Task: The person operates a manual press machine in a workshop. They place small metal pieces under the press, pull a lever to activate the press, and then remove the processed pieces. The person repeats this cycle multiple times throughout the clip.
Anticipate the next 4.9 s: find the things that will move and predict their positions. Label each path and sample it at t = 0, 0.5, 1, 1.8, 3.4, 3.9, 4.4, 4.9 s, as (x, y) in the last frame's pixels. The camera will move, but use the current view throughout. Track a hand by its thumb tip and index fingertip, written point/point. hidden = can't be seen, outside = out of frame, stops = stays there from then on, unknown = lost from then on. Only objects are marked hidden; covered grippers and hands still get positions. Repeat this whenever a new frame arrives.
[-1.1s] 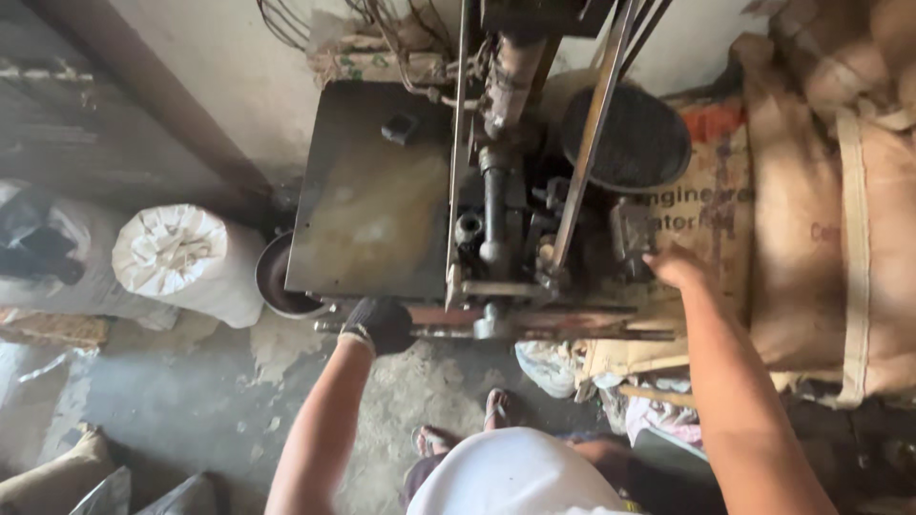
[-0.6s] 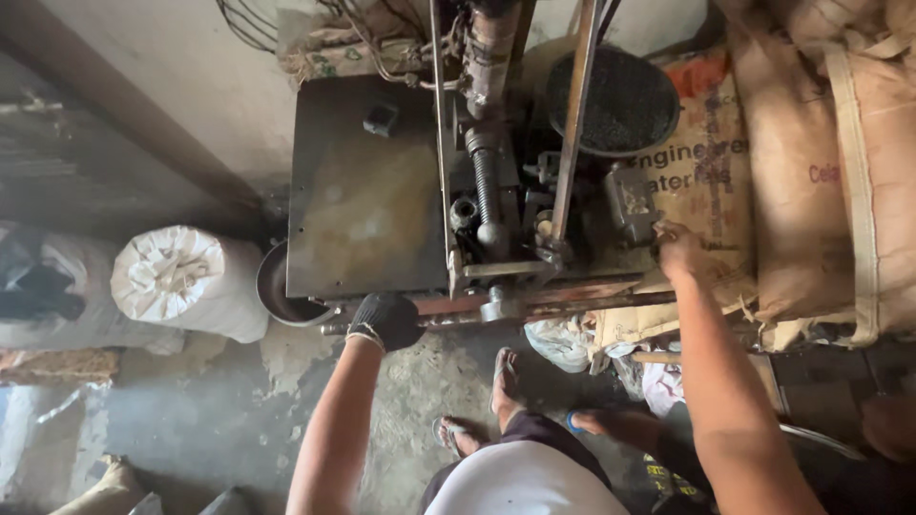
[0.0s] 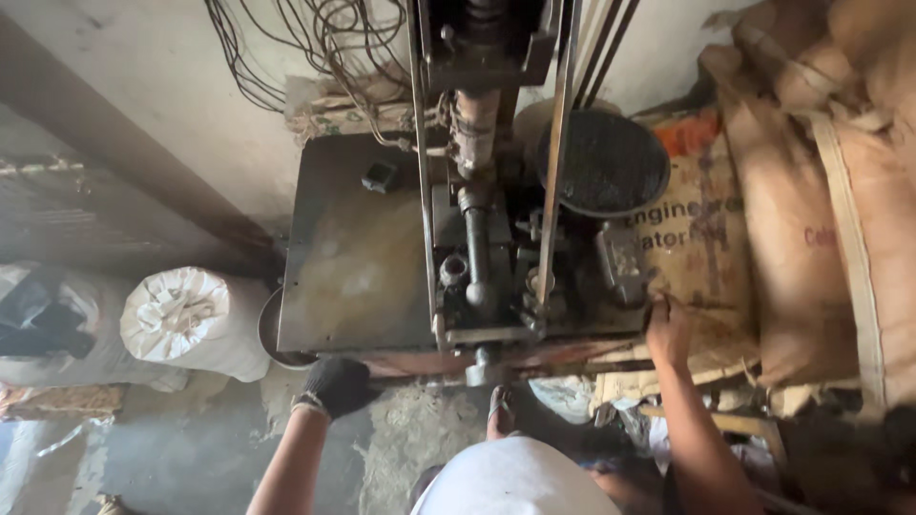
long metal crossbar handle: (482, 373) (494, 384) (483, 382) (495, 394) (483, 383) stops
right hand: (660, 298)/(653, 293) (666, 304)/(653, 298) (637, 221)/(648, 229) (590, 158)/(600, 173) unknown

